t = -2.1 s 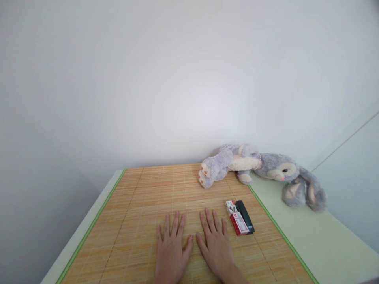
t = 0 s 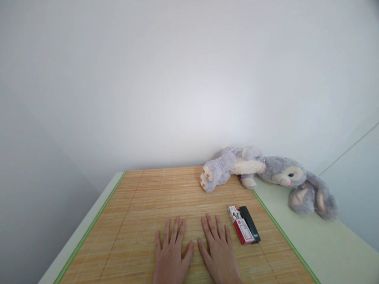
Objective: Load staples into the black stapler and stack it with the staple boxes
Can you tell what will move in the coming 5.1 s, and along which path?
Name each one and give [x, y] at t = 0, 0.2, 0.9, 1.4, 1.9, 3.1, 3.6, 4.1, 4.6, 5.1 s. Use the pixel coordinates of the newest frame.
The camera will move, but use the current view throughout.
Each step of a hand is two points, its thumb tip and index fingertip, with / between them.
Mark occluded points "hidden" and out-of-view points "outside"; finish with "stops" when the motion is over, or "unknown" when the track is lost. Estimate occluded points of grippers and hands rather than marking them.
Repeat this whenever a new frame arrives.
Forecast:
black stapler: [250, 224] [250, 224] [250, 224] [250, 224] [250, 224] [250, 225] [200, 231] [219, 234] [218, 234] [217, 237]
small white box with a dark picture: [235, 213] [235, 213] [235, 213] [235, 213] [235, 213] [236, 215] [189, 224] stops
red-bordered white staple box: [245, 230] [245, 230] [245, 230] [245, 230] [245, 230] [246, 231] [190, 242] [171, 238] [162, 217] [162, 217]
red-bordered white staple box: hidden hidden hidden hidden hidden hidden hidden hidden [161, 256] [152, 244]
left hand: [188, 243]/[186, 221] [188, 243]/[185, 221] [188, 243]/[185, 221] [188, 243]/[186, 221] [188, 243]/[185, 221] [242, 226]/[229, 213] [190, 233]/[186, 219] [176, 240]/[167, 220] [164, 255]/[166, 243] [184, 246]/[181, 233]
right hand: [202, 240]/[203, 219] [202, 240]/[203, 219] [202, 240]/[203, 219] [202, 240]/[203, 219] [201, 240]/[202, 219] [259, 217]/[254, 209] [199, 234]/[200, 218] [218, 238]/[219, 223] [217, 238]/[218, 223] [218, 244]/[218, 227]

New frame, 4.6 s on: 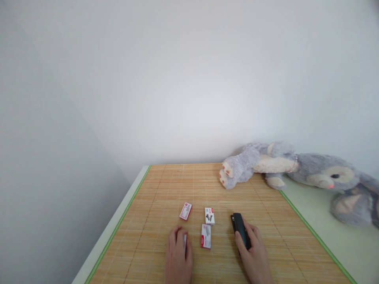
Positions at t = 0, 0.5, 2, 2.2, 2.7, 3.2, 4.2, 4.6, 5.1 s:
black stapler: [240, 230] [239, 233] [230, 226] stops
red-bordered white staple box: [184, 241] [176, 229] stops
grey and red staple box: [205, 236] [206, 235] [215, 265] [215, 267] [221, 250] [221, 250] [215, 250] [212, 249] [211, 250]
left hand: [187, 240]/[189, 230] [206, 236]/[202, 224] [219, 266]/[210, 232] [209, 274]/[208, 247] [219, 260]/[219, 246] [214, 262]/[214, 244] [208, 262]/[207, 233] [205, 261]/[207, 234] [206, 259]/[208, 248]
right hand: [239, 234]/[240, 220] [240, 240]/[240, 223] [259, 228]/[255, 220] [262, 237]/[257, 229] [238, 247]/[233, 255] [232, 247]/[235, 257] [213, 227]/[212, 229] [207, 227]/[207, 229] [214, 254]/[211, 255]

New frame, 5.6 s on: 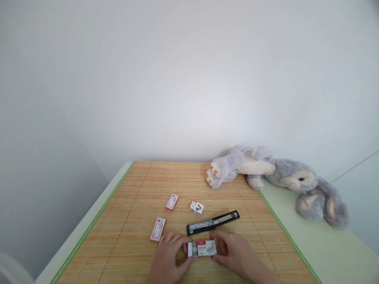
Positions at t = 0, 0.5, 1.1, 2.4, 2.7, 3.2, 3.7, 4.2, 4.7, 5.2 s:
black stapler: [213, 223] [213, 223] [213, 223] [214, 221] [215, 218] [209, 222] [203, 227] [196, 233] [174, 232] [169, 231]
small white box with a dark picture: [197, 207] [197, 207] [197, 207] [197, 207] [197, 207] [191, 212] [178, 220] [178, 220] [168, 216] [163, 216]
red-bordered white staple box: [172, 202] [172, 202] [172, 202] [172, 202] [172, 202] [174, 209] [170, 216] [169, 216] [160, 213] [155, 213]
red-bordered white staple box: [158, 229] [158, 229] [158, 229] [160, 224] [164, 221] hidden hidden hidden hidden [149, 227]
grey and red staple box: [204, 248] [198, 249] [198, 244] [172, 234] [169, 225] [173, 231] [174, 241] [175, 236] [166, 234] [161, 232]
left hand: [189, 259]/[193, 244] [201, 260]/[198, 232] [201, 252]/[198, 229] [175, 233]/[169, 231] [171, 223]/[167, 205] [174, 229]/[175, 210] [176, 239]/[175, 220] [175, 235]/[174, 220] [164, 232]/[165, 216] [159, 232]/[161, 215]
right hand: [218, 257]/[212, 243] [216, 245]/[210, 226] [232, 221]/[227, 214] [212, 224]/[211, 215] [214, 220]/[215, 212] [198, 211]/[190, 205] [196, 217]/[189, 203] [195, 241]/[195, 230] [176, 255]/[174, 237] [170, 256]/[170, 231]

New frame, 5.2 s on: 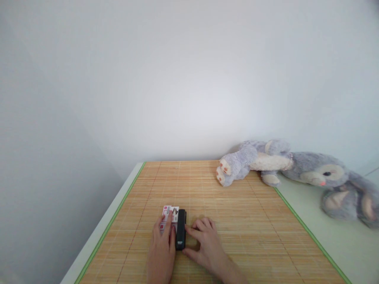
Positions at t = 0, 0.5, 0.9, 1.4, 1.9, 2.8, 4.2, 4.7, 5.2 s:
black stapler: [181, 230] [168, 225] stops
small white box with a dark picture: [175, 215] [163, 211] stops
red-bordered white staple box: [167, 212] [156, 209] stops
red-bordered white staple box: [162, 226] [150, 224] [149, 226] [148, 228] stops
grey and red staple box: [174, 231] [159, 229] [158, 229] stops
left hand: [172, 231]/[173, 214] [158, 225]/[159, 209] [157, 223]/[159, 207] [157, 223]/[157, 208] [200, 248]/[202, 228] [212, 245]/[206, 221] [209, 241]/[204, 219] stops
right hand: [183, 254]/[183, 230] [168, 248]/[170, 224] [166, 247]/[169, 221] [166, 247]/[169, 222] [220, 234]/[218, 215] [221, 242]/[225, 218] stops

